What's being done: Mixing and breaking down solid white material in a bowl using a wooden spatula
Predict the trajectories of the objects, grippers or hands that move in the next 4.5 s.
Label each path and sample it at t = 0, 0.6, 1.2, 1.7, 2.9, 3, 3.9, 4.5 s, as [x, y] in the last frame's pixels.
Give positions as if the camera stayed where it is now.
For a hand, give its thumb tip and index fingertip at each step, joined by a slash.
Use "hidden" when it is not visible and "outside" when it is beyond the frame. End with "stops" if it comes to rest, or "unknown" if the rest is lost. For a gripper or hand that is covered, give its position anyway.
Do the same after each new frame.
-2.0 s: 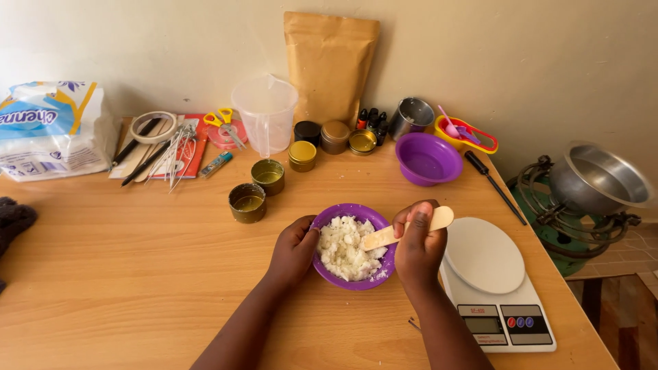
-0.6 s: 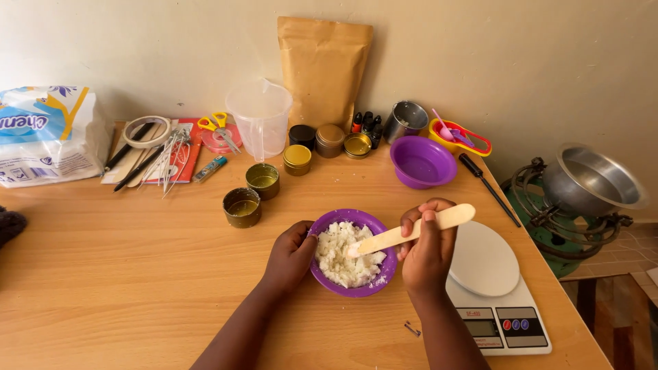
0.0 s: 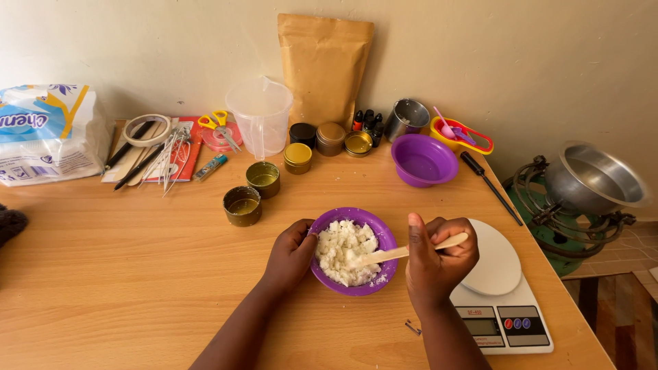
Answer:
flat wooden spatula: [409, 251] [404, 254] [406, 252] [398, 251] [399, 225] [416, 228] [425, 235] [395, 219]
right hand: [414, 216]/[434, 245] [415, 239]/[427, 249] [420, 235]/[430, 245] [409, 230]/[421, 242] [419, 216]/[426, 219] [439, 215]/[444, 218] [467, 217]/[459, 214] [427, 208]/[428, 209]

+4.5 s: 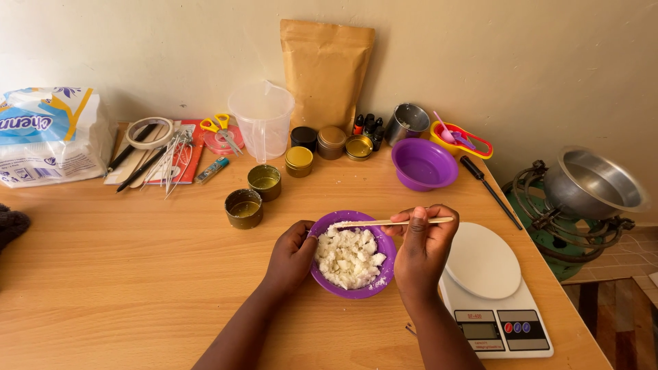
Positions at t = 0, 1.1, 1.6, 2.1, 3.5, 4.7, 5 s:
flat wooden spatula: [395, 222] [397, 243] [378, 263] [404, 250] [412, 247] [429, 241] [405, 242]
right hand: [427, 211]/[427, 212] [427, 220]/[414, 230] [385, 263]/[380, 262] [430, 230]/[419, 243] [445, 244]/[423, 251] [486, 238]/[457, 239] [428, 245]/[412, 238]

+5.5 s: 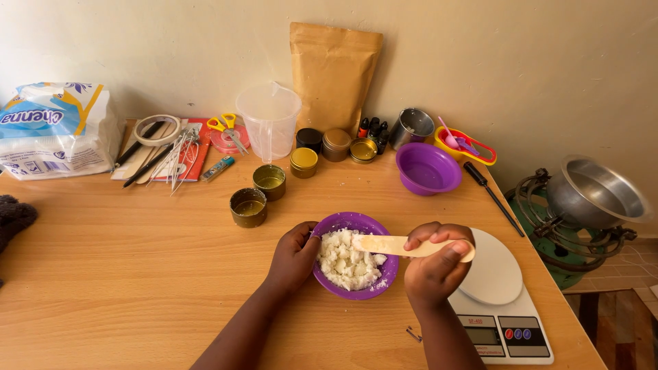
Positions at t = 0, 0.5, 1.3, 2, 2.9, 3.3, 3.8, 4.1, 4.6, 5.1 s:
flat wooden spatula: [413, 247] [410, 257] [424, 256] [416, 252] [410, 258] [443, 249] [423, 252] [426, 248] [418, 255] [397, 269]
right hand: [462, 245]/[437, 242] [448, 252]/[424, 257] [465, 253]/[442, 254] [454, 231]/[427, 247] [449, 247]/[425, 256] [501, 229]/[470, 239] [463, 221]/[435, 236] [478, 230]/[452, 238] [454, 242]/[433, 247] [429, 259]/[400, 260]

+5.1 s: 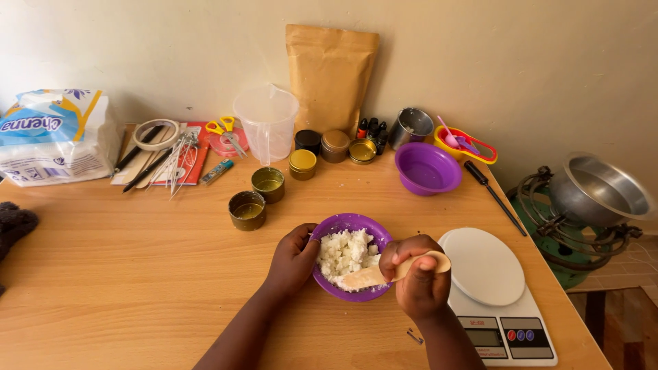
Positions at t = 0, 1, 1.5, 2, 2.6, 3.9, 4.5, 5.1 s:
flat wooden spatula: [395, 271] [400, 273] [397, 274] [427, 256] [419, 241] [387, 266] [376, 278] [435, 262]
right hand: [426, 260]/[398, 262] [421, 282]/[387, 273] [413, 272]/[385, 277] [462, 260]/[426, 255] [460, 210]/[435, 226] [407, 255]/[394, 264] [383, 269]/[377, 280] [464, 250]/[444, 261]

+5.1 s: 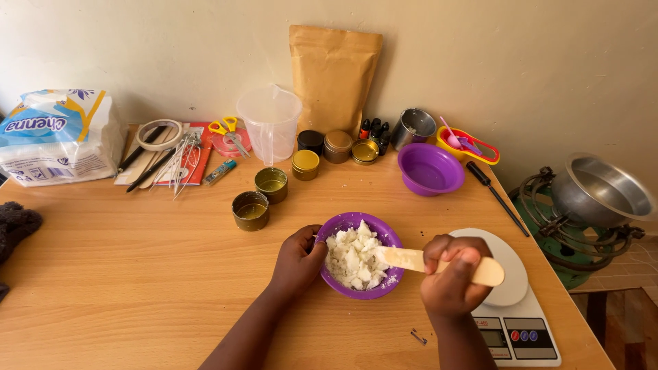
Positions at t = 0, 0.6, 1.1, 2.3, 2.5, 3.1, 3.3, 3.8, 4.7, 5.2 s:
flat wooden spatula: [440, 263] [428, 249] [403, 244] [398, 243] [402, 251] [395, 247] [395, 247] [395, 248] [394, 248] [434, 252]
right hand: [469, 252]/[449, 262] [463, 224]/[443, 239] [412, 233]/[417, 231] [407, 230]/[408, 235] [417, 229]/[410, 236] [401, 234]/[405, 241] [402, 234]/[404, 244] [401, 232]/[405, 244] [399, 232]/[402, 245] [457, 231]/[442, 238]

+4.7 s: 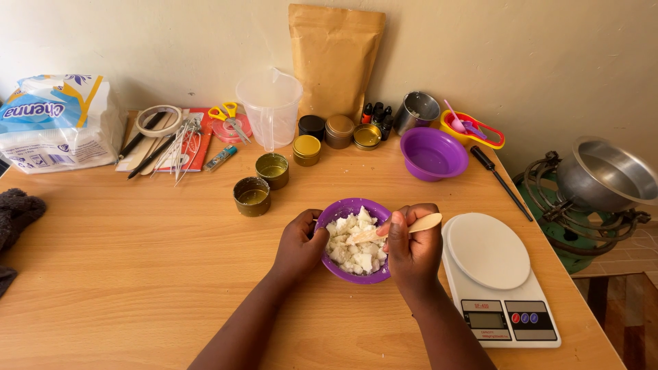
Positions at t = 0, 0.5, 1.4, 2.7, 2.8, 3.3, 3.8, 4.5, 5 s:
flat wooden spatula: [395, 229] [435, 233] [410, 238] [414, 225] [416, 230] [452, 239] [420, 226] [418, 230] [411, 225]
right hand: [400, 213]/[403, 226] [458, 212]/[444, 219] [425, 217]/[409, 232] [435, 216]/[422, 222] [444, 222]/[427, 227] [496, 240]/[467, 235] [443, 219]/[426, 223] [446, 215]/[430, 225] [435, 204]/[420, 216]

